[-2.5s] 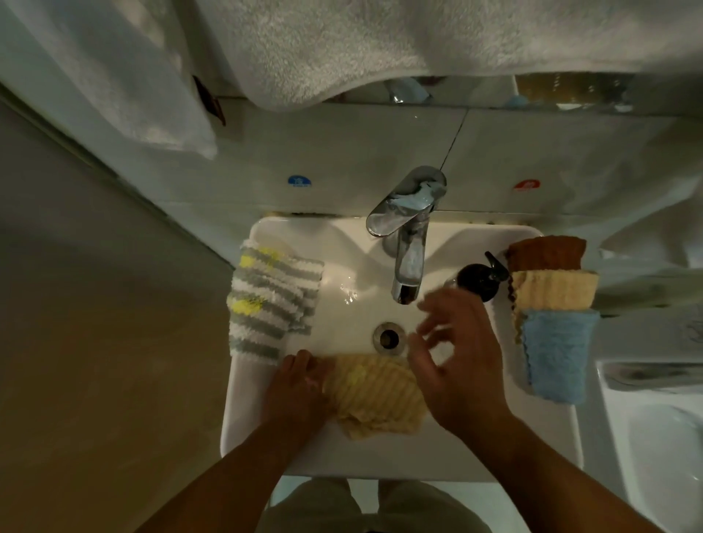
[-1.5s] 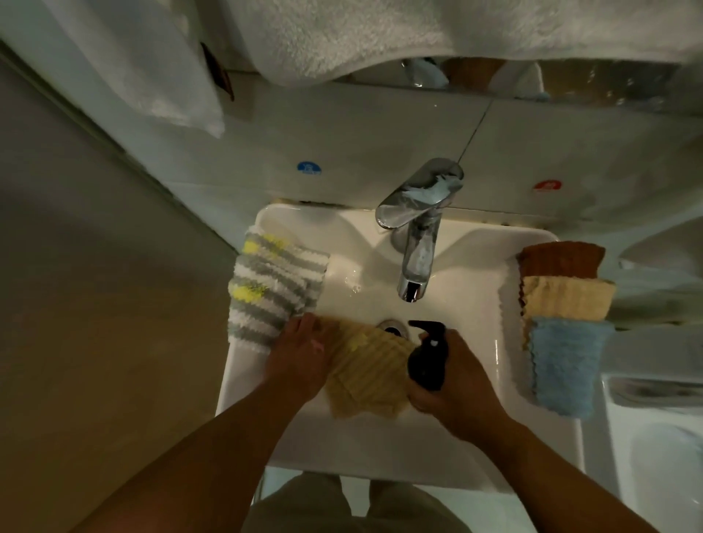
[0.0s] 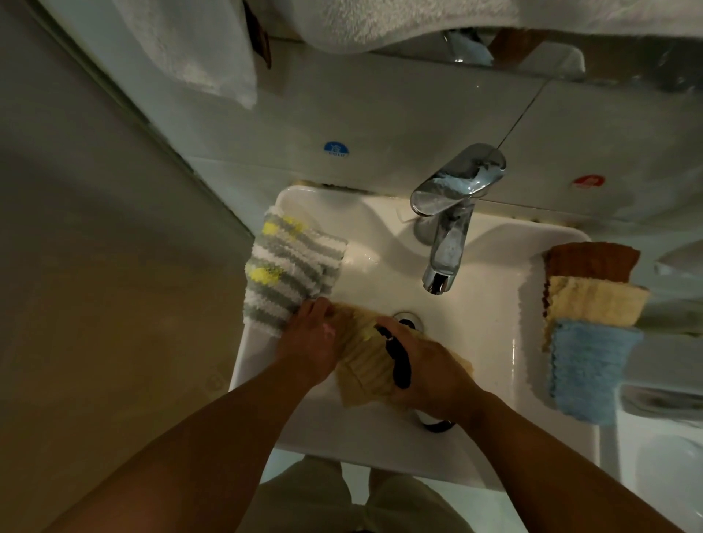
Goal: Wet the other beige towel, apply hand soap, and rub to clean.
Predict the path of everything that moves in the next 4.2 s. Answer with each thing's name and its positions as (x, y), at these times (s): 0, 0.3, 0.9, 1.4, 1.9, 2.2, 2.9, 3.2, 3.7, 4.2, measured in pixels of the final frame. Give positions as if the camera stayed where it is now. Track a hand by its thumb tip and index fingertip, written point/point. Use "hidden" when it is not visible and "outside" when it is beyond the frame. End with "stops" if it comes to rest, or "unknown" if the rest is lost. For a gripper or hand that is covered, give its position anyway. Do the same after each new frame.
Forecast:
beige ribbed towel: (366, 356) (366, 356) (391, 358) (390, 358) (384, 358) (382, 371) (405, 358) (409, 354) (408, 366) (407, 343)
soap dispenser with black pump: (409, 376) (411, 379) (491, 292) (500, 288) (506, 278) stops
left hand: (336, 338)/(344, 313) (335, 340)/(346, 313) (337, 338)/(348, 308) (337, 345)/(345, 314) (349, 334)/(349, 296) (358, 348)/(349, 352) (405, 327)/(410, 340) (410, 333)/(417, 349) (409, 330)/(410, 351) (398, 312)/(407, 314)
right hand: (374, 392)/(379, 322) (379, 395)/(379, 322) (459, 295)/(503, 253) (470, 288)/(513, 262) (403, 366)/(434, 342) (406, 367)/(410, 369) (419, 316)/(407, 322) (421, 309)/(412, 323) (433, 304)/(421, 324) (422, 321)/(412, 322)

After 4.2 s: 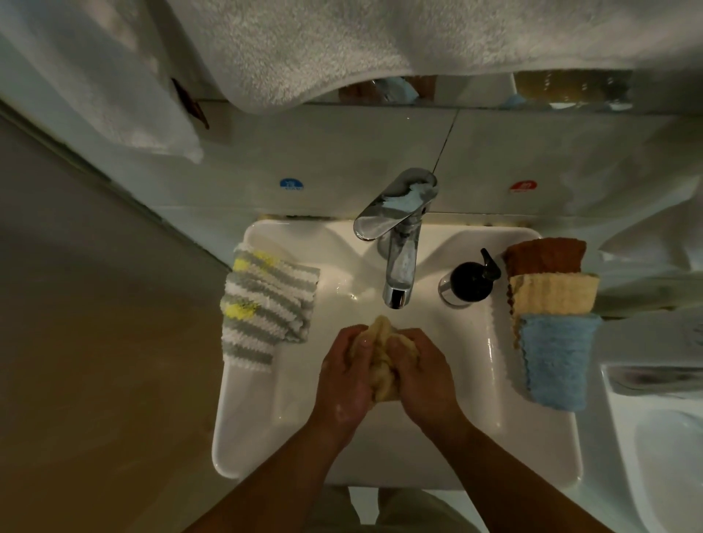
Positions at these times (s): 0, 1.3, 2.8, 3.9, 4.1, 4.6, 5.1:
beige ribbed towel: (382, 358) (380, 363) (387, 354) (376, 352) (385, 351) (369, 353) (380, 351)
left hand: (369, 330)/(379, 330) (379, 340)/(379, 349) (388, 344)/(388, 346) (373, 344)/(377, 343) (384, 339)/(384, 339) (361, 330)/(365, 328) (374, 332)/(378, 331)
right hand: (395, 334)/(386, 337) (384, 342)/(376, 359) (400, 326)/(396, 339) (379, 334)/(378, 345) (394, 337)/(392, 350) (375, 357)/(372, 356) (385, 336)/(383, 346)

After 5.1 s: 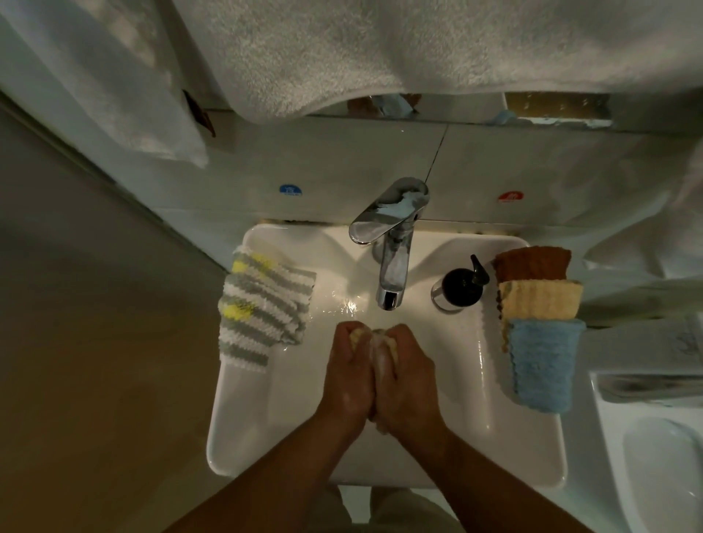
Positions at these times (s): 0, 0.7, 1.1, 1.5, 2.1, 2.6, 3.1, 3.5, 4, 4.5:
left hand: (367, 333)/(371, 332) (360, 330)/(364, 325) (356, 325)/(359, 323) (349, 339)/(347, 339) (380, 338)/(386, 352) (365, 326)/(368, 335) (356, 326)/(366, 332) (357, 325)/(365, 327) (370, 326)/(372, 337) (376, 336)/(383, 346)
right hand: (378, 337)/(376, 347) (378, 344)/(374, 351) (372, 345)/(368, 351) (400, 329)/(392, 337) (387, 325)/(383, 339) (374, 335)/(371, 350) (367, 340)/(363, 347) (368, 336)/(365, 349) (379, 322)/(379, 337) (385, 310)/(387, 326)

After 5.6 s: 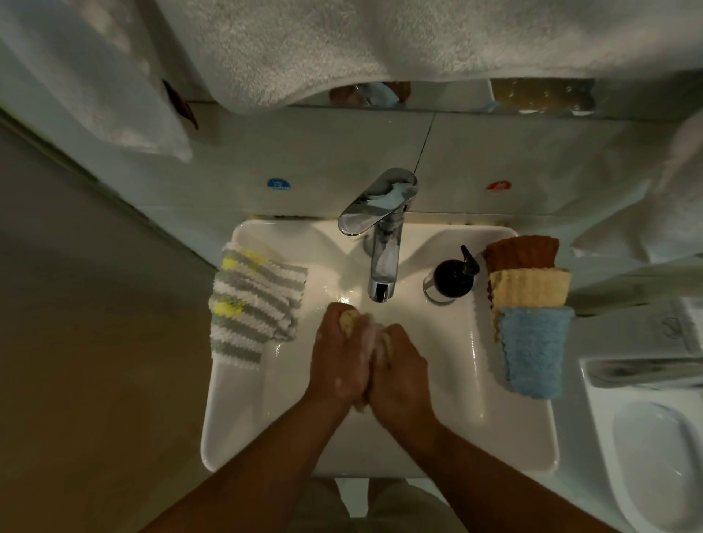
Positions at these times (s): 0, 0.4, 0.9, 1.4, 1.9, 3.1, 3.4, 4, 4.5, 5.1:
beige ribbed towel: (368, 343) (373, 342) (358, 343) (374, 351) (371, 350) (371, 340) (358, 335) (380, 339) (388, 338) (363, 332)
left hand: (368, 312)/(362, 322) (369, 316)/(370, 325) (349, 312)/(353, 318) (354, 333)/(351, 338) (350, 338)/(356, 327) (365, 324)/(369, 330) (347, 320)/(352, 320) (382, 342)/(382, 333) (384, 335)/(383, 329) (356, 316)/(356, 313)
right hand: (375, 338)/(372, 347) (380, 327)/(380, 343) (363, 335)/(361, 345) (394, 317)/(397, 322) (374, 355)/(381, 324) (374, 316)/(378, 334) (363, 337)/(366, 351) (392, 305)/(391, 328) (393, 316)/(392, 334) (371, 330)/(367, 347)

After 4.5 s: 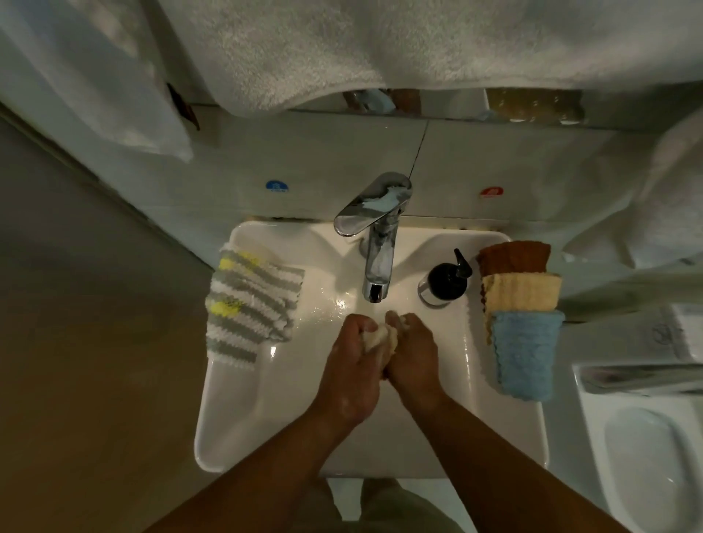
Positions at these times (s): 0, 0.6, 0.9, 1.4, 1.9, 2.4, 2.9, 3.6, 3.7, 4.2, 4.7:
beige ribbed towel: (382, 339) (357, 332) (381, 343) (376, 341) (361, 332) (355, 335) (363, 335) (360, 344) (350, 333) (349, 342) (361, 344)
left hand: (378, 335)/(376, 329) (351, 317)/(351, 313) (386, 334)/(380, 335) (376, 330)/(374, 325) (356, 313)/(355, 312) (355, 324)/(353, 324) (359, 330)/(361, 331) (355, 319)/(355, 319) (349, 316)/(351, 316) (350, 329)/(352, 331) (360, 334)/(362, 340)
right hand: (387, 317)/(386, 335) (365, 330)/(361, 347) (387, 317)/(385, 340) (375, 338)/(376, 353) (367, 336)/(361, 350) (364, 327)/(360, 344) (372, 311)/(372, 335) (370, 334)/(363, 344) (361, 328)/(355, 342) (358, 331)/(355, 344) (370, 320)/(369, 340)

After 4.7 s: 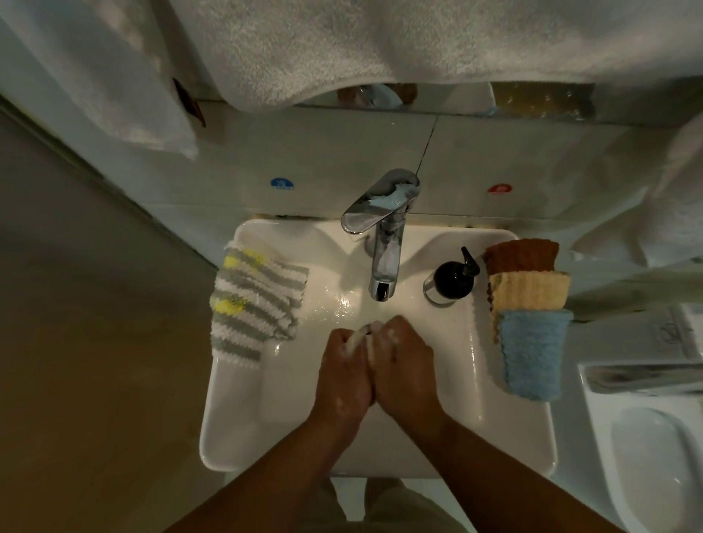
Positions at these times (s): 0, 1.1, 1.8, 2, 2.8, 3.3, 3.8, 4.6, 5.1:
beige ribbed towel: (367, 344) (374, 345) (367, 355) (367, 357) (370, 352) (352, 339) (353, 341) (357, 340) (357, 348)
left hand: (366, 334)/(368, 339) (368, 340)/(373, 317) (359, 343)/(354, 328) (333, 350)/(349, 322) (367, 324)/(372, 336) (344, 316)/(350, 319) (348, 321)/(358, 334) (350, 303)/(350, 322) (355, 312)/(350, 320)
right hand: (376, 320)/(375, 339) (375, 337)/(367, 330) (371, 347)/(366, 338) (385, 337)/(382, 333) (371, 322)/(366, 342) (347, 345)/(352, 345) (357, 331)/(357, 348) (371, 334)/(362, 344) (370, 338)/(363, 348)

